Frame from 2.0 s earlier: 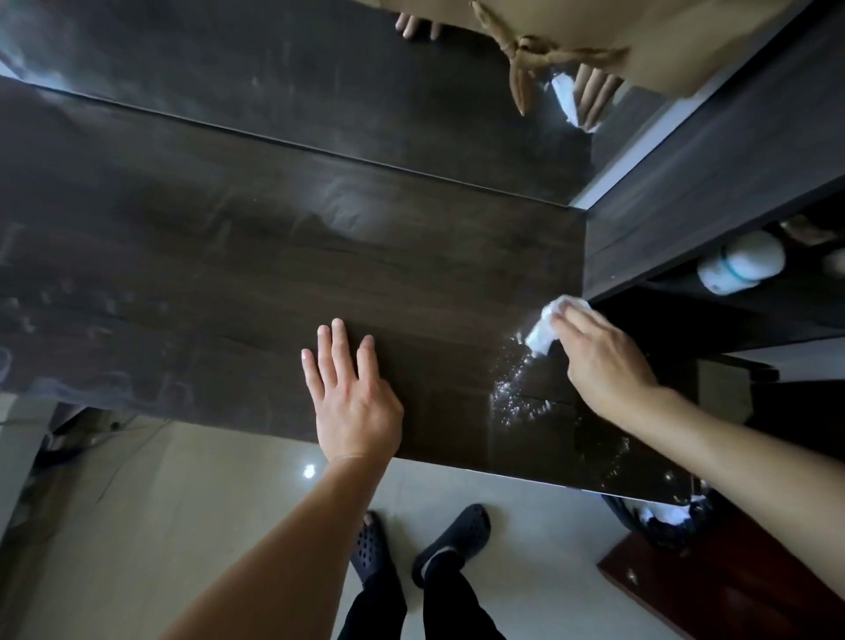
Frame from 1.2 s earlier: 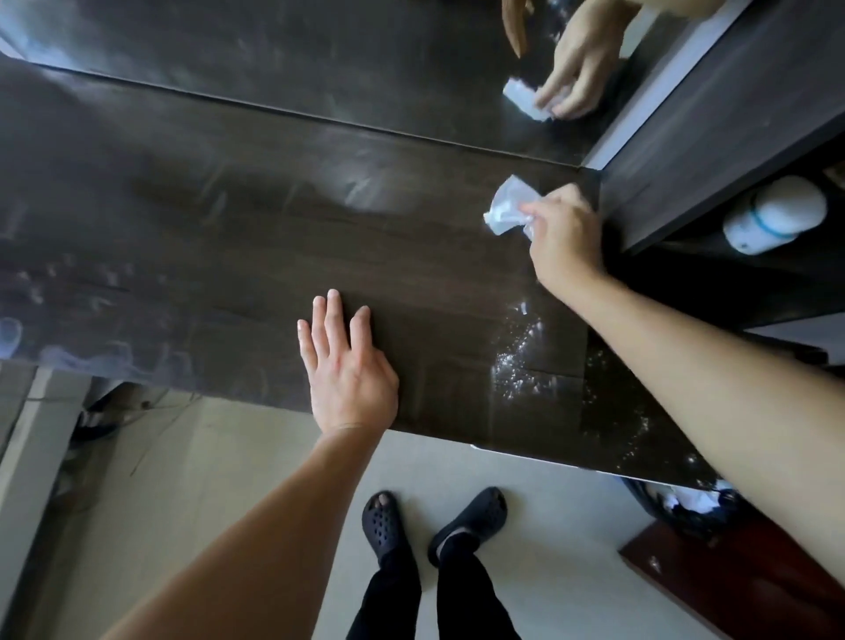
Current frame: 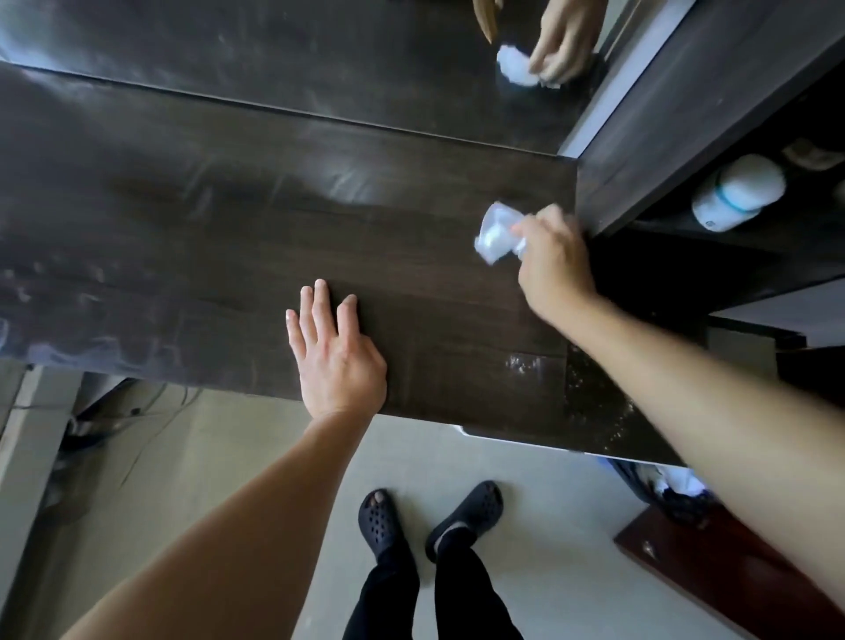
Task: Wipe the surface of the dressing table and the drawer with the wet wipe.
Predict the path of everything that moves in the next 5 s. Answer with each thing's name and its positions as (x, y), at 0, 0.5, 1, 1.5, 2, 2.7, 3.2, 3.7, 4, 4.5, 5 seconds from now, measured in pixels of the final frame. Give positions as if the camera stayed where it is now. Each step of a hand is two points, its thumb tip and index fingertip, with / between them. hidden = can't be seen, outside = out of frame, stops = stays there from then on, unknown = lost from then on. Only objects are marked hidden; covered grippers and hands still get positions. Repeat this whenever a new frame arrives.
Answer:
white wet wipe: (500, 234) (500, 189) (541, 380) (515, 338) (482, 179) (540, 459) (697, 446) (578, 251) (562, 408) (535, 350) (535, 431)
left hand: (348, 338)/(345, 307) (348, 337)/(344, 308) (349, 337)/(343, 307) (350, 337)/(344, 308) (348, 337)/(343, 307) (349, 341)/(343, 307) (547, 348)/(528, 323) (538, 358)/(525, 325) (532, 358)/(522, 324) (529, 361)/(519, 329) (526, 365)/(519, 332)
right hand: (534, 251)/(518, 237) (534, 202)/(522, 174) (567, 365)/(551, 370) (546, 334)/(530, 336) (512, 178)/(494, 171) (566, 465)/(547, 455) (714, 460)/(702, 435) (585, 255)/(584, 253) (573, 421)/(564, 429) (553, 357)/(527, 331) (561, 437)/(533, 436)

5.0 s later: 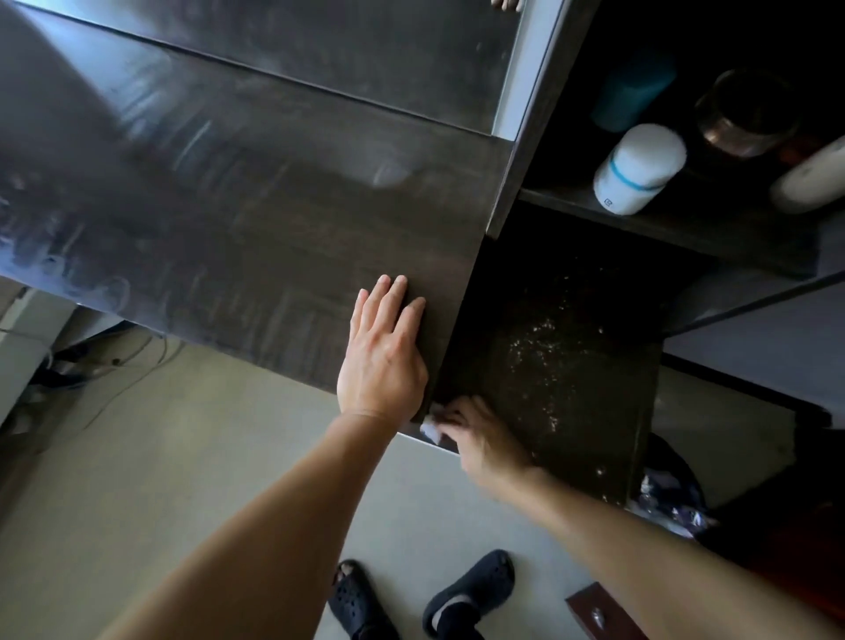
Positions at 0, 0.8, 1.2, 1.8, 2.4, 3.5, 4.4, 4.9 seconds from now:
white wet wipe: (434, 428) (561, 243) (486, 431) (472, 469) (513, 425) (535, 369) (569, 303) (531, 423)
right hand: (458, 438)/(433, 434) (565, 252)/(572, 247) (503, 440)/(486, 441) (489, 465)/(480, 475) (531, 424)/(508, 415) (559, 376)/(543, 368) (587, 311)/(573, 310) (549, 427)/(533, 420)

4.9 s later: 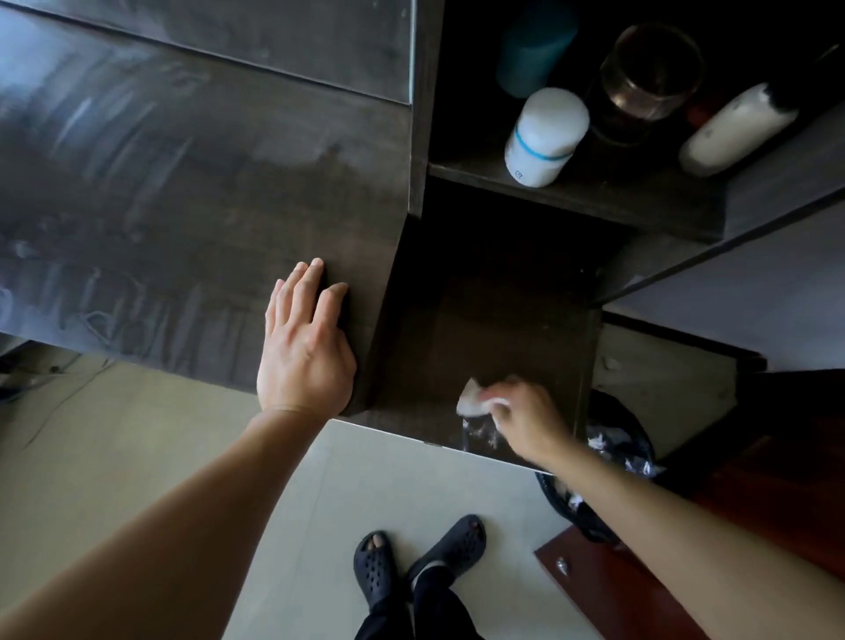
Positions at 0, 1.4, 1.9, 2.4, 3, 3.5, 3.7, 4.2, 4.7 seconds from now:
white wet wipe: (477, 400) (569, 228) (541, 347) (520, 309) (501, 261) (510, 397) (487, 462) (546, 369) (541, 483)
right hand: (494, 402)/(479, 396) (557, 245)/(567, 225) (564, 354)/(545, 338) (529, 319)/(531, 314) (513, 267)/(514, 269) (527, 405)/(522, 408) (505, 458)/(505, 469) (567, 373)/(565, 369) (561, 487)/(556, 493)

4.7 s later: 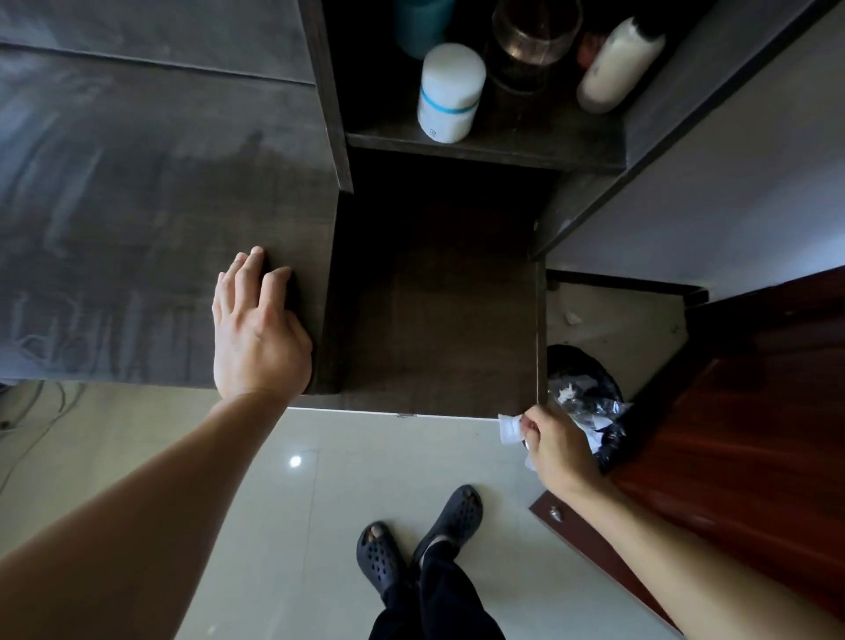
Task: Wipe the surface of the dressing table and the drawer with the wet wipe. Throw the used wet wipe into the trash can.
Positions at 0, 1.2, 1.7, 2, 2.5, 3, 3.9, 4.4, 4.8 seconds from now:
white wet wipe: (514, 430) (526, 267) (473, 293) (479, 191) (413, 222) (413, 329) (350, 364) (469, 501) (597, 489)
left hand: (274, 313)/(280, 277) (273, 309)/(280, 279) (272, 310)/(277, 276) (269, 309)/(276, 275) (268, 308)/(274, 276) (267, 308)/(276, 276) (272, 311)/(282, 281) (282, 320)/(289, 285) (503, 407)/(513, 394)
right hand: (532, 430)/(528, 437) (543, 273)/(539, 275) (488, 285)/(488, 290) (502, 186)/(507, 184) (430, 229)/(424, 231) (436, 329)/(426, 334) (347, 399)/(339, 379) (485, 510)/(474, 501) (603, 499)/(596, 495)

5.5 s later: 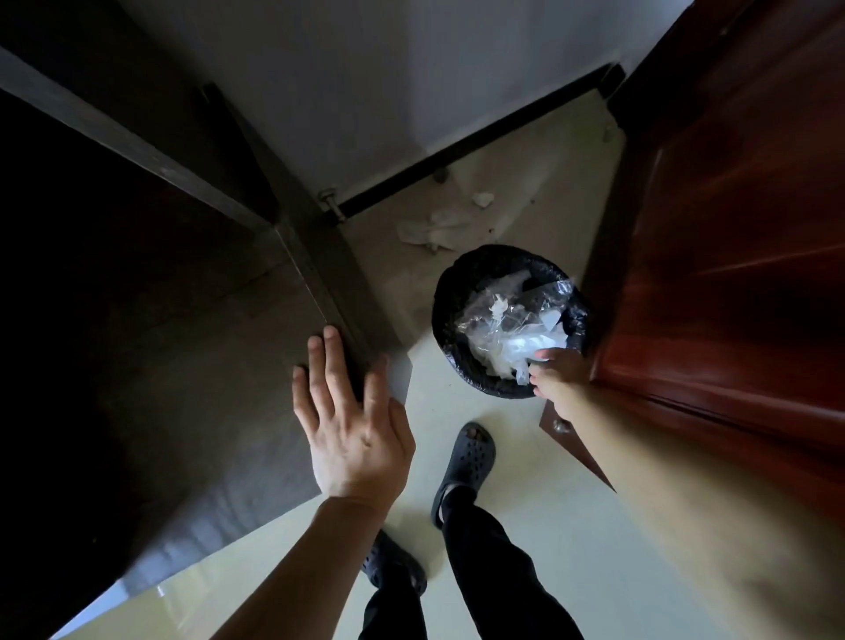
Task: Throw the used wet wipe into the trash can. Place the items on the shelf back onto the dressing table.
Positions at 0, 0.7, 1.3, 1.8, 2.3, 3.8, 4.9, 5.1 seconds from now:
left hand: (380, 400)/(376, 365) outside/(134, 580) unknown
right hand: (531, 368)/(530, 358) (432, 519)/(436, 465) unknown

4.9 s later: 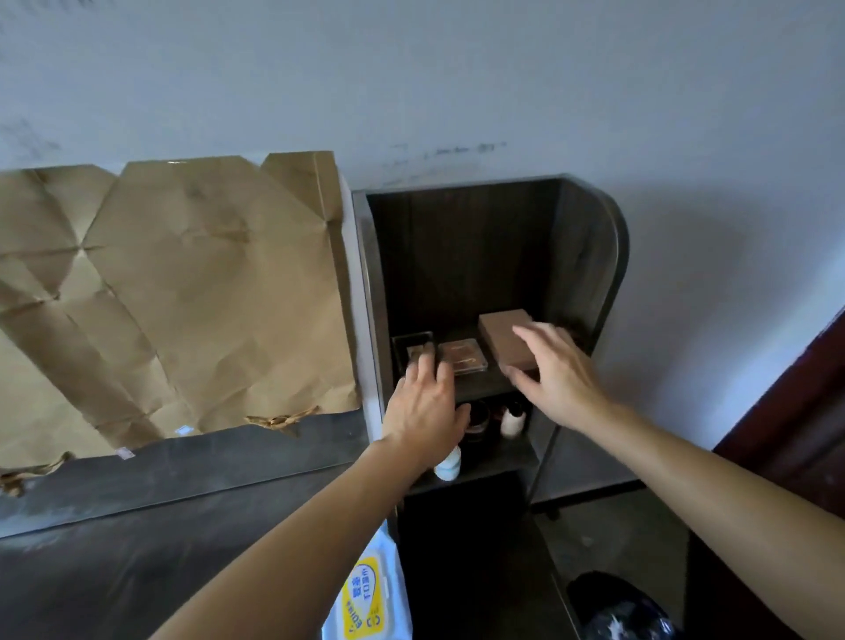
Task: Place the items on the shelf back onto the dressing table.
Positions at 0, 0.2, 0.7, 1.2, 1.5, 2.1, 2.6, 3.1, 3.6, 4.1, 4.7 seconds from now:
clear rectangular makeup case: (413, 350) (417, 348) (431, 379) (381, 452) (262, 571) (195, 578) (192, 560) (255, 520) (285, 496) (285, 483) (287, 487)
pink box: (508, 337) (508, 337) (516, 355) (518, 374) (426, 520) (341, 484) (331, 490) (348, 477) stops
left hand: (469, 399)/(446, 348) (472, 408)/(439, 341) (432, 421)/(439, 396) (350, 514)/(378, 461) outside/(271, 578) outside/(208, 585) (180, 635)/(203, 567) (207, 577)/(255, 533) (251, 540)/(280, 509) (273, 516)/(288, 497) (413, 467)/(417, 452)
right hand: (509, 368)/(519, 328) (494, 370)/(506, 321) (533, 399)/(515, 355) (534, 416)/(526, 374) (442, 578)/(425, 527) (338, 494)/(336, 476) (300, 520)/(326, 469) (317, 505)/(354, 468) (326, 506)/(351, 470) (340, 483)/(346, 472) (498, 488)/(498, 471)

